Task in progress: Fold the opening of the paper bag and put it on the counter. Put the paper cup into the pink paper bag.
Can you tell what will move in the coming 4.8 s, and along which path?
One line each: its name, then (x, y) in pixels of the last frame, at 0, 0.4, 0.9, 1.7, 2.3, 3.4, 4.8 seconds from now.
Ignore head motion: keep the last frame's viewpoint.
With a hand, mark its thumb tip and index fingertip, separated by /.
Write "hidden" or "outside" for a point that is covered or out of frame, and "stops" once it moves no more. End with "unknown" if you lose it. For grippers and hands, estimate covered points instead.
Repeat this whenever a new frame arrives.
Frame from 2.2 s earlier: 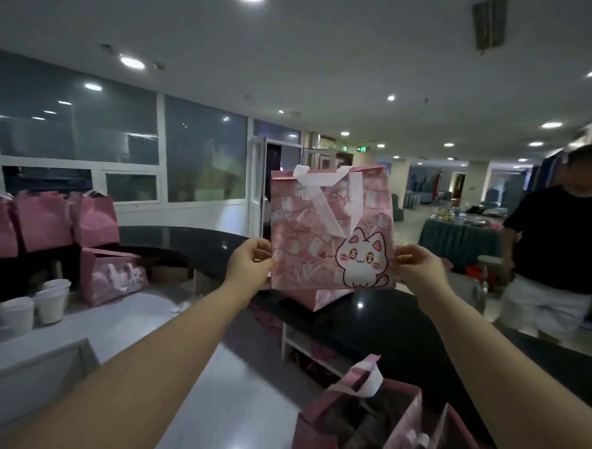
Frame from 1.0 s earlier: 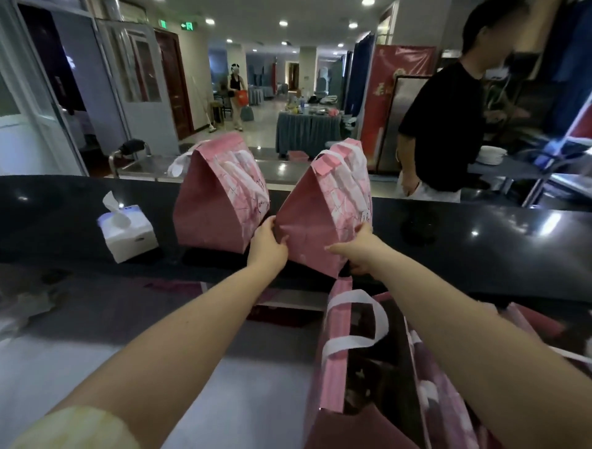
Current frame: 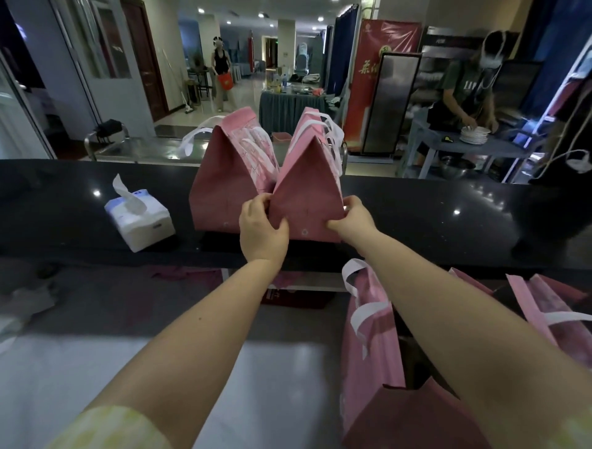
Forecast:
pink cat-print paper bag with white handles: (569, 315) (569, 315) (569, 315) (569, 315) (569, 315) outside outside
left hand: (284, 217)/(273, 200) (373, 220)/(376, 194) outside/(591, 245) outside outside outside outside
right hand: (325, 222)/(337, 206) (392, 224)/(392, 200) outside outside outside outside unknown

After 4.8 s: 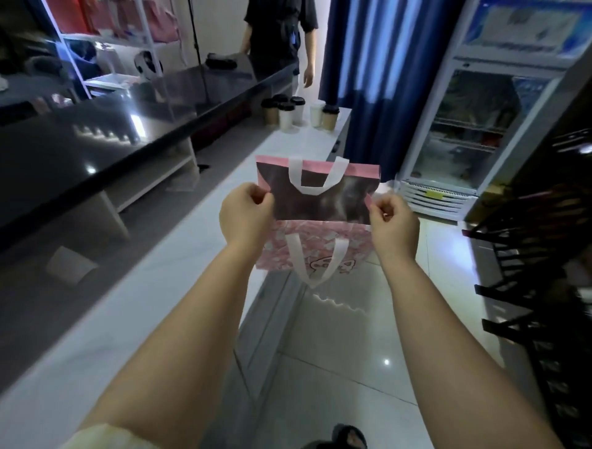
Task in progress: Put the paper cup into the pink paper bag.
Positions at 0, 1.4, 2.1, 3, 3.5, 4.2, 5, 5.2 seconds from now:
pink cat-print paper bag with white handles: (317, 218) (308, 110) (297, 110) stops
paper cup with black lid: (329, 116) (329, 116) (329, 116) (329, 116) (330, 113) (331, 120) (314, 65) (306, 56)
left hand: (267, 195)/(271, 201) (287, 96)/(291, 96) (288, 102)/(288, 102) (313, 84)/(307, 82) (317, 101)/(311, 98) (324, 121)/(315, 117) (307, 73)/(299, 65) (300, 76)/(293, 70)
right hand: (372, 201)/(373, 212) (332, 92)/(334, 93) (307, 84)/(310, 88) (320, 90)/(315, 87) (334, 108)/(324, 104) (339, 119)/(325, 111) (319, 70)/(309, 53) (311, 62)/(300, 43)

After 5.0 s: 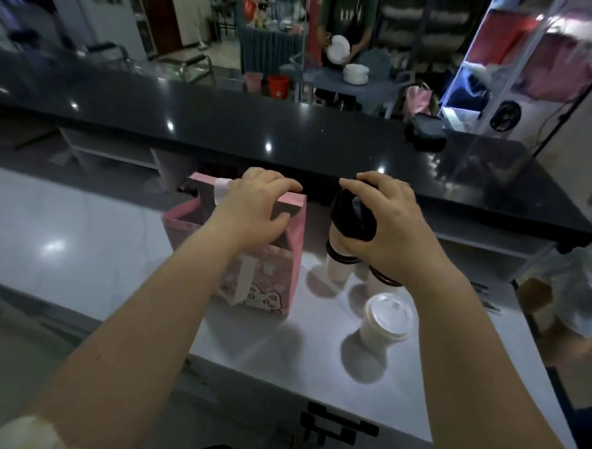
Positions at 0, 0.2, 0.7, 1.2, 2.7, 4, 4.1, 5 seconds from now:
pink cat-print paper bag with white handles: (250, 250) (250, 250) (241, 241) (234, 236) (233, 237) (228, 235) (232, 223) (232, 223)
paper cup with black lid: (352, 218) (314, 175) (218, 193) (212, 207) (215, 234) stops
left hand: (286, 210)/(297, 183) (254, 196)/(264, 176) (207, 210)/(222, 187) (197, 237)/(224, 180) (185, 259)/(213, 187) (225, 185)/(231, 170) (232, 188)/(237, 175) (399, 242)/(402, 229)
right hand: (338, 237)/(344, 180) (302, 196)/(306, 138) (206, 211)/(214, 174) (195, 223)/(214, 185) (196, 269)/(212, 231) (229, 206)/(239, 185) (232, 208)/(238, 191) (401, 263)/(417, 240)

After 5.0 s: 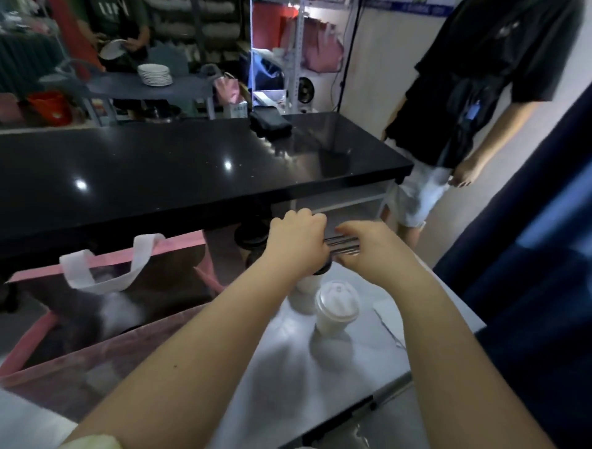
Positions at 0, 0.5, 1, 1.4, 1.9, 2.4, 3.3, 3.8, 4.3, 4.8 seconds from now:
pink cat-print paper bag with white handles: (106, 324) (106, 324) (106, 324) (106, 324) (106, 324) (141, 325) (155, 320) (162, 323) (173, 325) (172, 321)
white paper cup with white lid: (336, 307) (337, 305) (349, 289) (327, 220) (150, 223) (160, 302) (183, 328) (180, 341) (183, 332) (183, 332)
left hand: (324, 239)/(318, 225) (321, 290)/(319, 280) (323, 268)/(318, 258) (289, 217)/(290, 203) (132, 276)/(128, 257) (139, 364)/(114, 256) (149, 377)/(113, 262) (154, 387)/(113, 268) (157, 385)/(120, 275) (139, 330)/(110, 267)
right hand: (336, 256)/(336, 229) (327, 318)/(340, 272) (338, 309)/(348, 261) (315, 247)/(323, 185) (133, 254)/(131, 166) (140, 333)/(134, 266) (192, 342)/(165, 301) (163, 363)/(162, 304) (156, 347)/(166, 303) (150, 340)/(144, 296)

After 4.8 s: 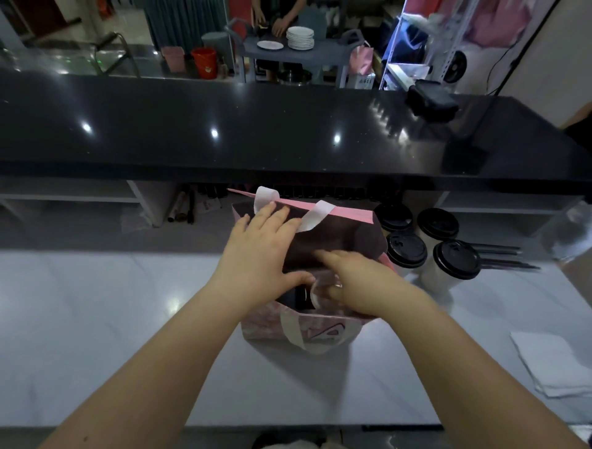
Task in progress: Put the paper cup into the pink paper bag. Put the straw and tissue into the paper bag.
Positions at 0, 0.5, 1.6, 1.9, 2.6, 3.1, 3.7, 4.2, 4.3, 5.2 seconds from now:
wrapped black straws: (509, 265) (509, 265) (509, 265) (509, 265) (497, 261) (503, 258) (527, 221) (458, 175) (421, 171) (266, 186)
left hand: (316, 274)/(299, 213) (359, 240)/(361, 223) (512, 305)/(515, 290) (511, 298)/(505, 288) (487, 272)/(478, 258) (490, 261)/(480, 244) (507, 224)/(509, 201) (421, 180)/(426, 141) (379, 177)/(381, 136) (272, 249)/(277, 205)
right hand: (313, 285)/(309, 245) (378, 246)/(368, 228) (536, 307)/(528, 290) (541, 299)/(530, 285) (496, 265)/(493, 260) (508, 259)/(502, 258) (544, 225)/(533, 221) (498, 174)/(490, 166) (464, 169)/(459, 161) (280, 215)/(280, 207)

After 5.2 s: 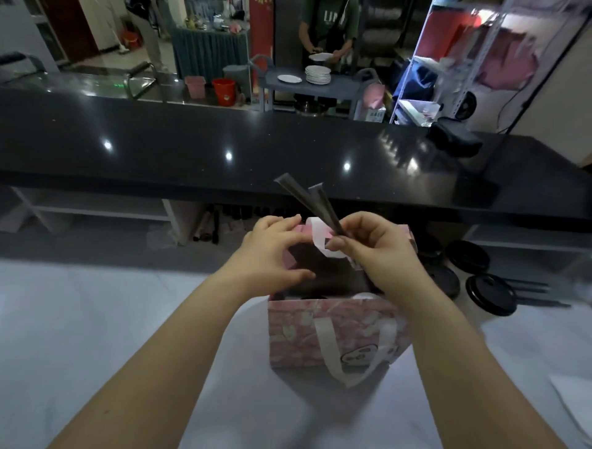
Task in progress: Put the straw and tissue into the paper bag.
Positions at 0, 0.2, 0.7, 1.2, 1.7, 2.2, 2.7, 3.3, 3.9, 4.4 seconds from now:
pink cat-print paper bag with white handles: (338, 305) (342, 304) (336, 300) (342, 299) (337, 297) (331, 295) (322, 308) stops
wrapped black straws: (319, 213) (321, 249) (336, 260) hidden hidden hidden hidden hidden hidden hidden
white tissue: (574, 400) (574, 400) (574, 400) (574, 400) (574, 400) (574, 400) (574, 400) (574, 400) (591, 410) (588, 396)
left hand: (313, 276)/(319, 231) (312, 287)/(312, 222) (309, 300)/(319, 222) (320, 269)/(317, 231) (287, 293)/(292, 271) (316, 300)/(302, 286) (410, 262)/(406, 232) (584, 376)/outside (574, 407)/(571, 387) (556, 383)/(562, 366)
right hand: (328, 243)/(332, 234) (333, 261)/(336, 253) (352, 255)/(350, 240) (399, 259)/(396, 245) (419, 320)/(414, 278) (407, 293)/(407, 290) (421, 288)/(424, 253) outside outside outside

